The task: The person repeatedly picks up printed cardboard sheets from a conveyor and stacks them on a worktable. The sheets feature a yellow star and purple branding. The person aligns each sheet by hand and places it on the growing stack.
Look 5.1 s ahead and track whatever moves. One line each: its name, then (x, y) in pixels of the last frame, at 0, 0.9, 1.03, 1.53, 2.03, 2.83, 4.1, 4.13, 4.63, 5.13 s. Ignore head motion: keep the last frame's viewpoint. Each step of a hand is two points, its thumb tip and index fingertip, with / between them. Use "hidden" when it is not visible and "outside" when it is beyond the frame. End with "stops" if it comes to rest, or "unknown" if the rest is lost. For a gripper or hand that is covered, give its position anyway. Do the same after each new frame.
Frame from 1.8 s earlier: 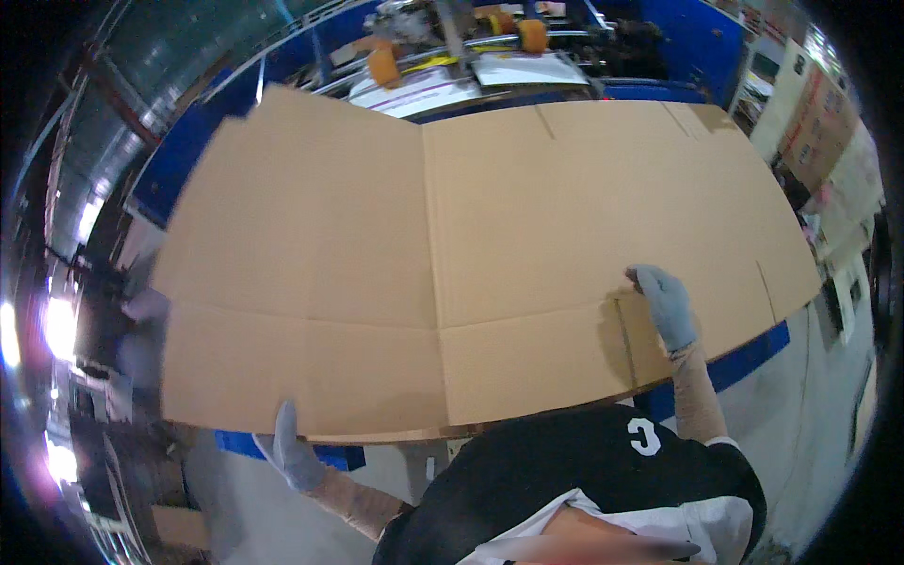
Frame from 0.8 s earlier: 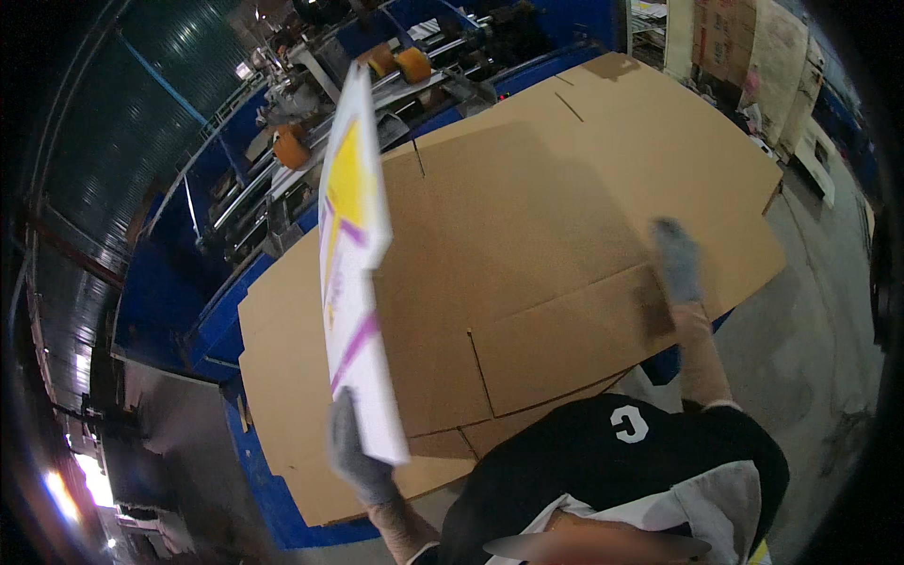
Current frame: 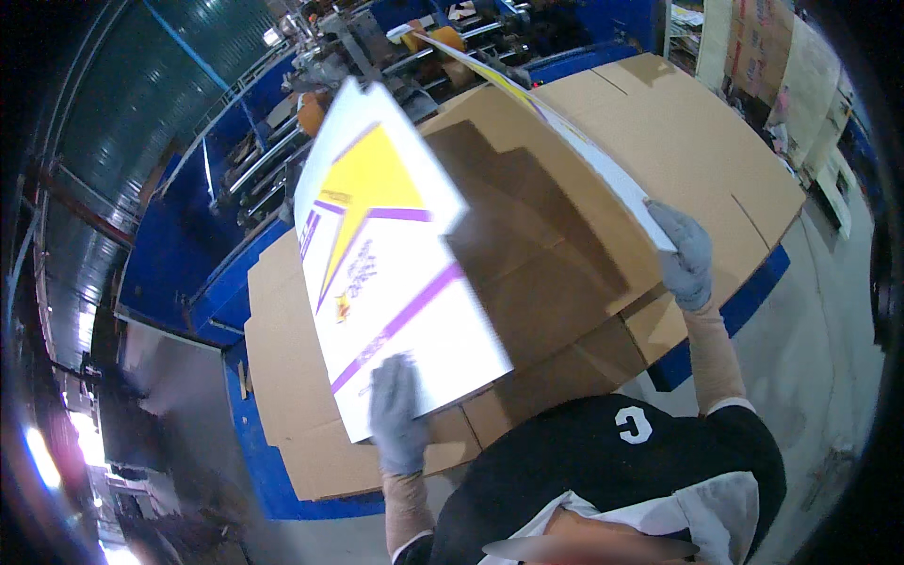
cardboard box blank with yellow star print: (487, 254) (480, 241) (466, 241) (435, 256) (428, 270) (444, 257) (469, 241) (468, 241) (468, 240) (456, 206)
left hand: (406, 397)/(403, 369) (448, 412)/(453, 371) (470, 410)/(458, 361) (435, 159)/(446, 164) (441, 152)/(442, 154) (460, 193)/(471, 201) (477, 414)/(447, 381) (476, 415)/(450, 383) (465, 411)/(466, 384) (452, 354)/(461, 328)
right hand: (665, 244)/(660, 214) (601, 337)/(579, 319) (588, 360)/(569, 339) (555, 133)/(560, 135) (542, 121)/(544, 126) (581, 177)/(581, 197) (633, 343)/(624, 295) (633, 343)/(624, 296) (643, 326)/(626, 304) (621, 266)/(596, 250)

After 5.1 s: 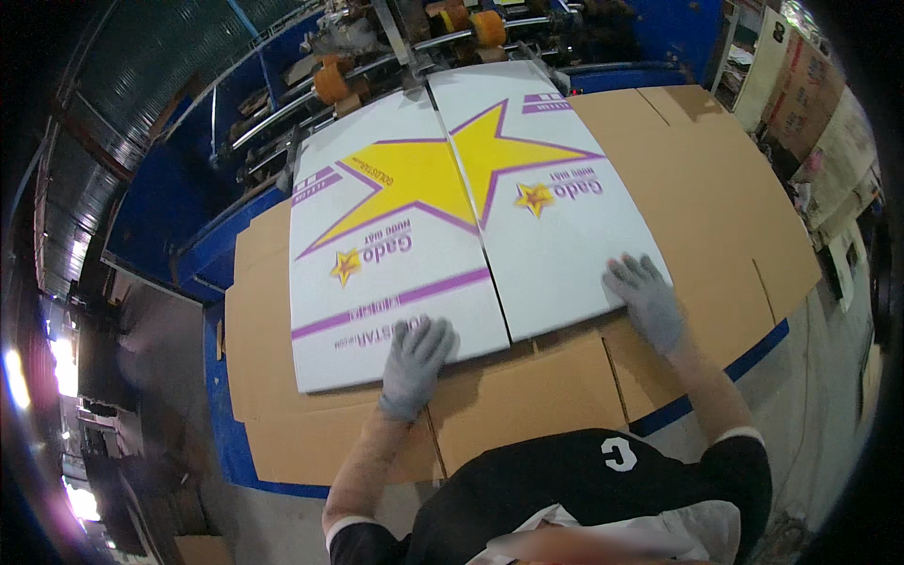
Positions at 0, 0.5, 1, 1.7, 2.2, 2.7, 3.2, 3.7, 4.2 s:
cardboard box blank with yellow star print: (468, 198) (419, 99) (419, 99) (419, 99) (419, 99) hidden hidden hidden hidden
cardboard box blank with yellow star print: (544, 367) (544, 367) (544, 367) (429, 308) (536, 266) (535, 277) (487, 298) (504, 250) (486, 251)
left hand: (436, 357)/(450, 331) (395, 304)/(379, 274) (302, 444)/(293, 451) (270, 471)/(252, 452) (412, 433)/(434, 401) (301, 411)/(284, 393) (240, 417)/(227, 406) (407, 411)/(426, 378) (407, 399)/(424, 369)
right hand: (632, 294)/(609, 272) (591, 170)/(594, 152) (588, 275)/(586, 258) (595, 269)/(584, 276) (563, 149)/(521, 164) (738, 299)/(744, 284) (783, 342)/(784, 325) (646, 335)/(625, 305) (593, 353)/(571, 329)

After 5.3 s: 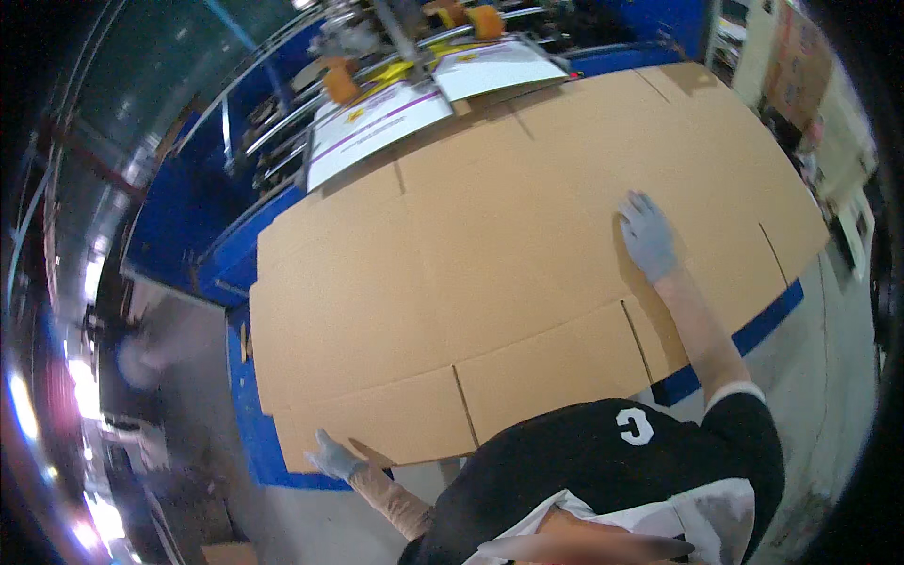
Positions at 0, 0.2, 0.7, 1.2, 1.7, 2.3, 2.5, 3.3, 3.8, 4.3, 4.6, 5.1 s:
cardboard box blank with yellow star print: (508, 261) (508, 261) (503, 254) (545, 239) (534, 237) (492, 254) (510, 230) (509, 227) (493, 204) (484, 239) stops
cardboard box blank with yellow star print: hidden hidden hidden hidden hidden hidden (546, 371) (546, 371) (546, 371) (546, 371) (524, 434) (509, 446)
left hand: (318, 427)/(309, 437) (314, 442)/(308, 447) (333, 450)/(319, 437) (414, 399)/(424, 361) (375, 384)/(361, 363) (288, 391)/(272, 380) (381, 377)/(377, 351) (442, 360)/(453, 335) (433, 407)/(420, 385) (375, 560)/outside outside outside
right hand: (629, 219)/(627, 205) (671, 252)/(670, 241) (669, 246)/(665, 235) (555, 144)/(528, 176) (637, 225)/(624, 224) (783, 278)/(787, 265) (706, 241)/(712, 220) (609, 301)/(585, 281) (606, 244)/(593, 223) (690, 375)/(691, 360) (708, 431)/(713, 417) (681, 467)/(671, 452)

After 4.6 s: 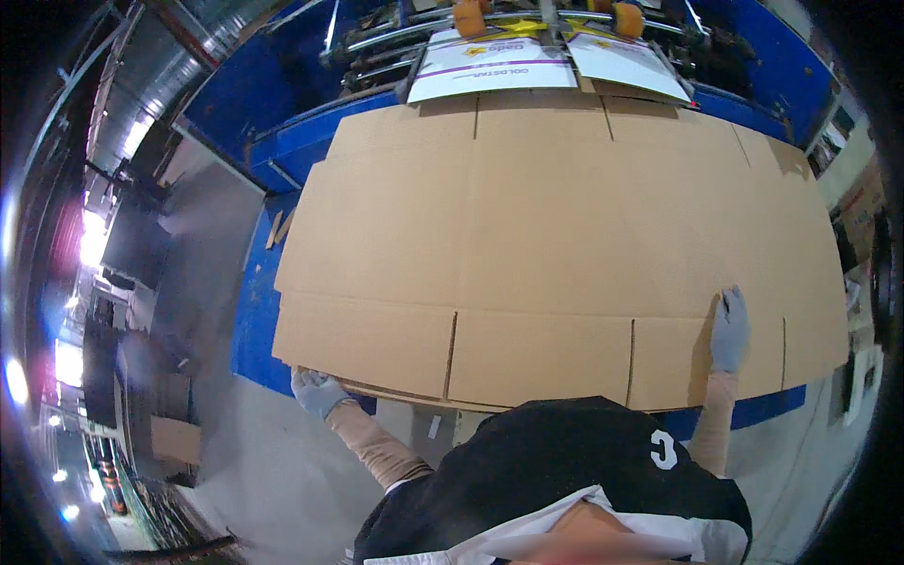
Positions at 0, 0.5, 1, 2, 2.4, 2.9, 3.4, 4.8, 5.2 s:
cardboard box blank with yellow star print: (544, 240) (536, 223) (605, 224) (585, 226) (608, 192) (599, 192) (596, 193) (572, 279) (572, 279)
cardboard box blank with yellow star print: hidden hidden hidden hidden (588, 353) (588, 353) (588, 353) (536, 473) (570, 524)
left hand: (298, 364)/(295, 359) (304, 349)/(283, 326) (506, 338)/(535, 318) (316, 275)/(304, 264) (469, 301)/(489, 267) (491, 304)/(515, 279) (490, 287)/(504, 255) (325, 542)/(296, 524) (440, 564)/(457, 553)
right hand: (721, 300)/(725, 289) (701, 272)/(690, 264) (659, 150)/(648, 156) (814, 387)/(822, 368) (767, 277)/(785, 247) (645, 311)/(631, 286) (646, 285)/(640, 255) (683, 507)/(680, 491) (691, 502)/(638, 487)

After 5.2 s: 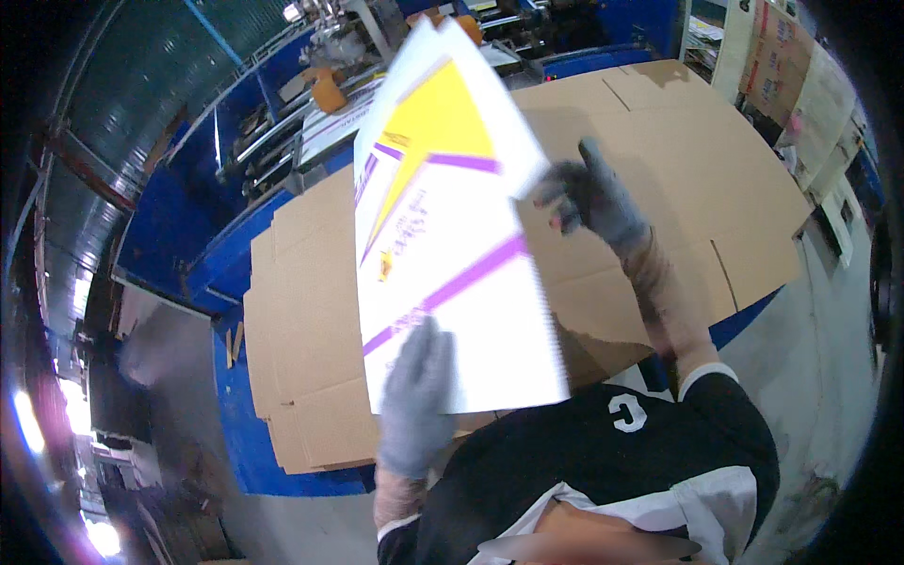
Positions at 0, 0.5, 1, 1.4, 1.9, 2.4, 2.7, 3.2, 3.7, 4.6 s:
cardboard box blank with yellow star print: (523, 254) (569, 223) (543, 225) (533, 202) (504, 197) (524, 247) (550, 305) outside stops
cardboard box blank with yellow star print: hidden hidden hidden (561, 365) (561, 365) (561, 365) (561, 365) (561, 365) (574, 424) (614, 439)
left hand: (433, 387)/(436, 344) (462, 371)/(464, 336) (278, 359)/(268, 356) (368, 384)/(353, 361) (448, 369)/(460, 339) (438, 342)/(446, 313) (445, 459)/(423, 442) outside outside outside
right hand: (582, 143)/(544, 181) (562, 168)/(537, 177) (788, 303)/(782, 303) (729, 233)/(735, 217) (609, 299)/(590, 280) (598, 272)/(579, 254) (633, 256)/(627, 235) (705, 394)/(706, 378) (774, 410)/(782, 401) (667, 420)/(627, 428)

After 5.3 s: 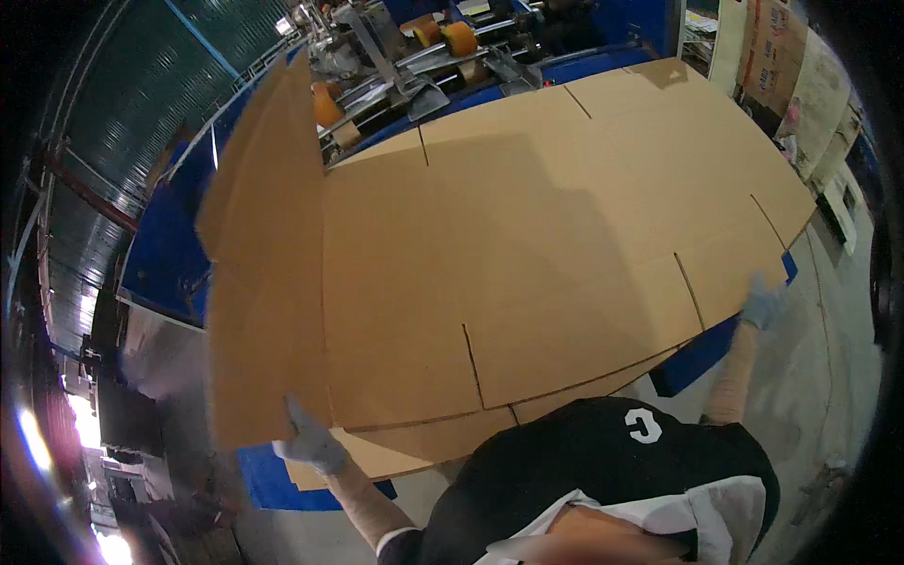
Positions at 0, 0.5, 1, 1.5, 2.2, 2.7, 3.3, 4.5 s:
cardboard box blank with yellow star print: (501, 247) (486, 266) (493, 231) (488, 225) (424, 168) (424, 168) (424, 168) hidden
cardboard box blank with yellow star print: hidden hidden (546, 377) (546, 377) (546, 377) (504, 395) (502, 427) (560, 355)
left hand: (290, 396)/(280, 391) (318, 405)/(300, 391) (451, 378)/(460, 351) (433, 345)/(442, 317) (367, 486)/(346, 496) (352, 529)/(349, 519) (329, 522)/(309, 509) (316, 461)/(299, 455)
right hand: (754, 272)/(762, 274) (793, 244)/(797, 227) (584, 311)/(563, 290) (557, 293)/(533, 274) (651, 287)/(653, 267) (744, 321)/(756, 313) (700, 323)/(693, 316) (792, 340)/(785, 334)

